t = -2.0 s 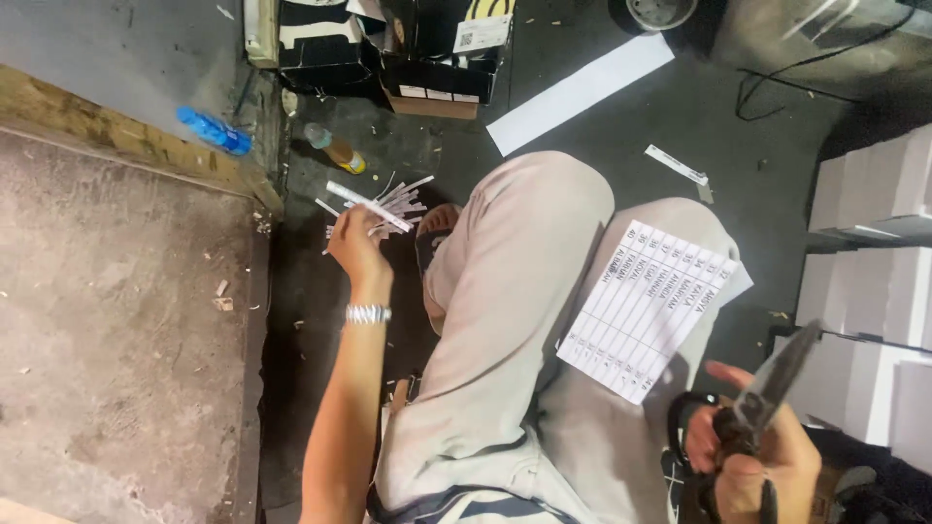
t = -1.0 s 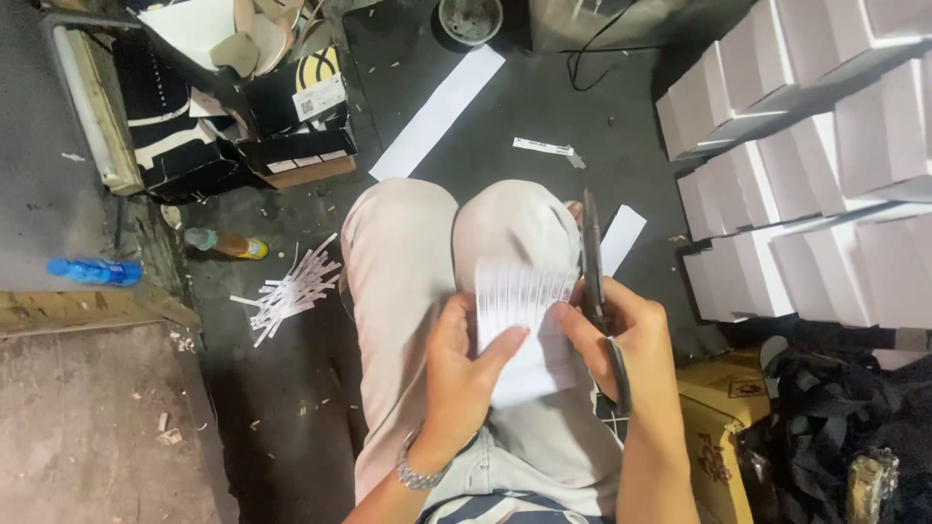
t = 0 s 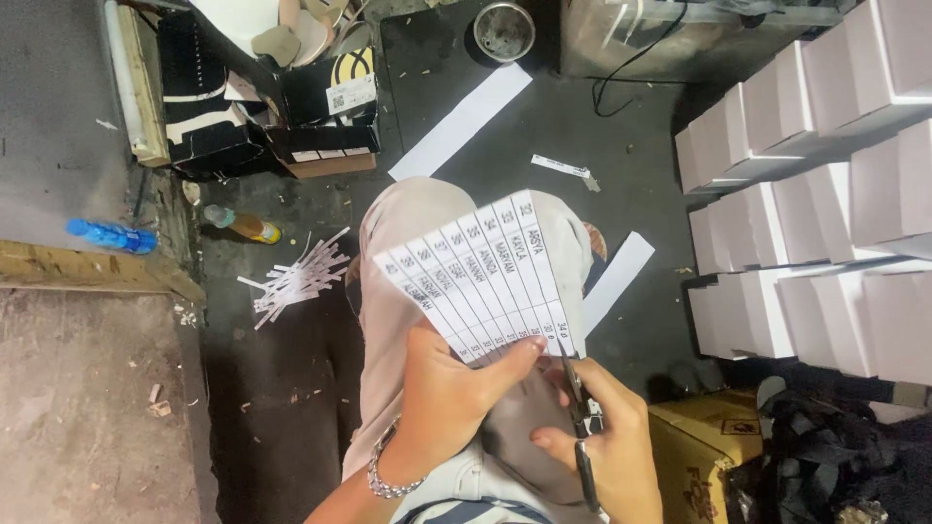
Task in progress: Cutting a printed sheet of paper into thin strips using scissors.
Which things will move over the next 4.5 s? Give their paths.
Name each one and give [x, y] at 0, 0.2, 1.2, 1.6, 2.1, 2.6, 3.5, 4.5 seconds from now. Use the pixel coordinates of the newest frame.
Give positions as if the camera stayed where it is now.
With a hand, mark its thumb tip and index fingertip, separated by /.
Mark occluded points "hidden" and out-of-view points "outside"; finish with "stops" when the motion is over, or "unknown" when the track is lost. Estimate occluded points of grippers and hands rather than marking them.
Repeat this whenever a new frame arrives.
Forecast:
black-handled scissors: [578, 408] [573, 403] [574, 396] [575, 391] [577, 390] [575, 386] [582, 381] [584, 375]
printed name list sheet: [484, 282] [479, 283] [481, 282] [482, 275] [480, 267] [481, 265] [507, 284] [524, 294]
left hand: [539, 341]/[534, 324] [533, 339]/[529, 324] [537, 337]/[535, 325] [540, 337]/[540, 337] [537, 327]/[536, 331] [524, 308]/[528, 315] [543, 326]/[549, 325] [556, 340]/[562, 339]
right hand: [529, 432]/[550, 380] [523, 430]/[545, 371] [532, 436]/[549, 381] [534, 426]/[552, 390] [528, 419]/[548, 383] [527, 424]/[545, 373] [532, 412]/[563, 396] [540, 403]/[562, 369]

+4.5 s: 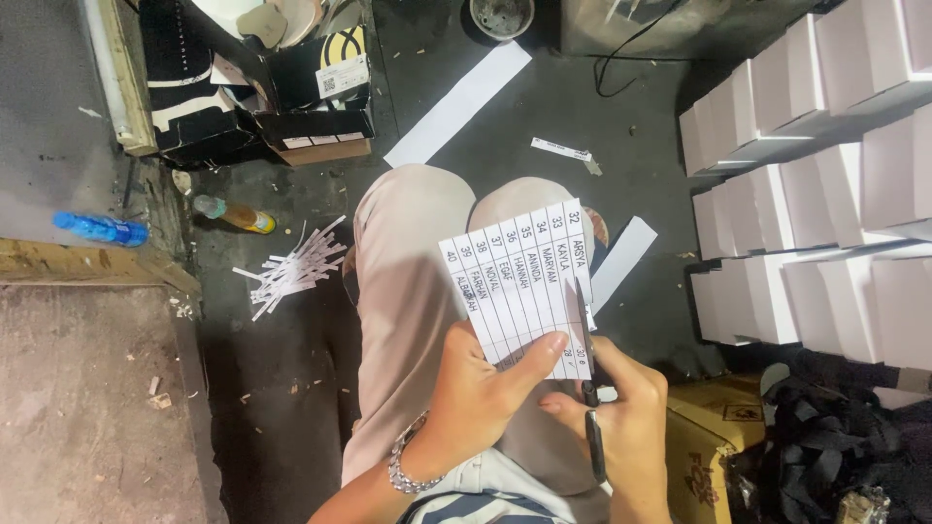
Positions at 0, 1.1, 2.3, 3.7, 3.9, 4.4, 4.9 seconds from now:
black-handled scissors: [587, 370] [584, 367] [587, 362] [582, 352] [590, 342] [673, 311] [597, 310]
printed name list sheet: [524, 288] [526, 313] [532, 313] [525, 305] [522, 311] [496, 394] [454, 380]
thin paper strip: hidden hidden hidden hidden [526, 192] [545, 304] [528, 319]
left hand: [558, 336]/[564, 334] [545, 306]/[552, 298] [554, 309]/[563, 306] [551, 306]/[559, 299] [550, 305]/[557, 315] [530, 385]/[541, 365] [469, 372]/[482, 380]
right hand: [542, 400]/[564, 363] [536, 400]/[559, 358] [545, 392]/[568, 336] [534, 365]/[591, 276] [542, 367]/[604, 268] [598, 336]/[608, 275] [540, 327]/[543, 327]

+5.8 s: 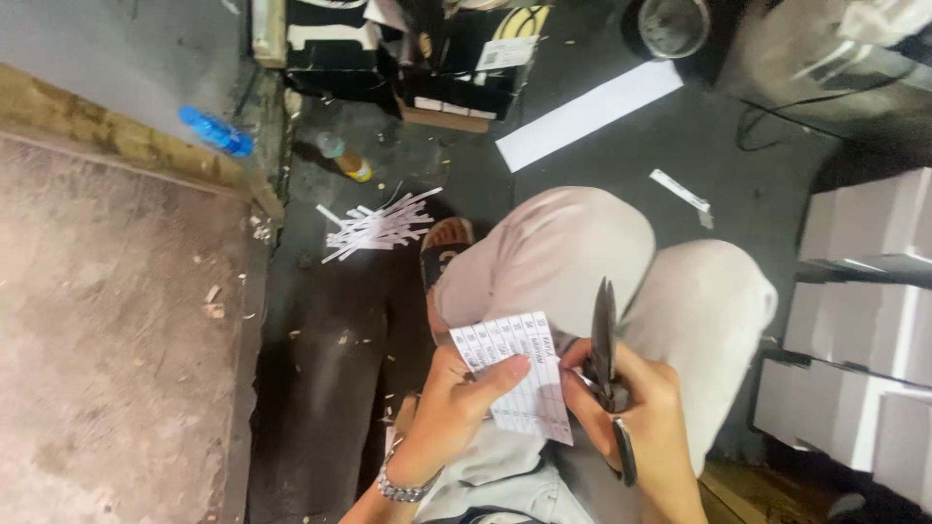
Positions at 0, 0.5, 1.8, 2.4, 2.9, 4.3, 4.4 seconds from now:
black-handled scissors: [606, 378] [658, 344] [731, 504] [711, 489] [724, 494] [718, 485] [717, 484]
printed name list sheet: [515, 373] [359, 242] [708, 338] [722, 380] [710, 370] [704, 335] [703, 335]
thin paper strip: [394, 281] [327, 253] [442, 249] stops
left hand: [527, 363]/[536, 345] [353, 234]/[354, 240] [723, 428]/[723, 388] [744, 445]/[751, 419] [737, 437]/[741, 419] [742, 431]/[736, 402] [743, 430]/[738, 401]
right hand: [564, 375]/[573, 374] [618, 351]/[610, 342] outside/[681, 446] [658, 496]/[673, 455] outside/[678, 451] [669, 501]/[685, 477] [669, 500]/[684, 476]

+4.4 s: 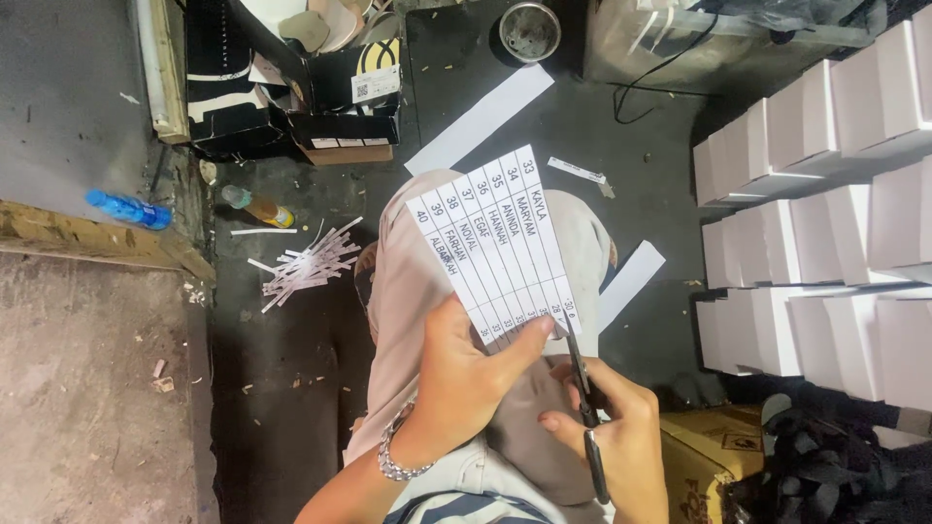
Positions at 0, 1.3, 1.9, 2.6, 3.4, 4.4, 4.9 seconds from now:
black-handled scissors: [582, 390] [584, 387] [583, 381] [577, 377] [574, 381] [578, 373] [584, 371]
printed name list sheet: [498, 250] [516, 268] [513, 268] [509, 272] [525, 287] [536, 294] [537, 287]
left hand: [545, 319]/[541, 299] [549, 320]/[553, 331] [549, 318]/[541, 344] [538, 294]/[547, 292] [544, 308]/[552, 320] [560, 315]/[562, 346] [551, 286]/[557, 275]
right hand: [538, 412]/[562, 394] [537, 420]/[573, 399] [532, 407]/[575, 402] [526, 408]/[577, 409] [531, 407]/[567, 398] [540, 407]/[570, 399] [545, 401]/[575, 398]

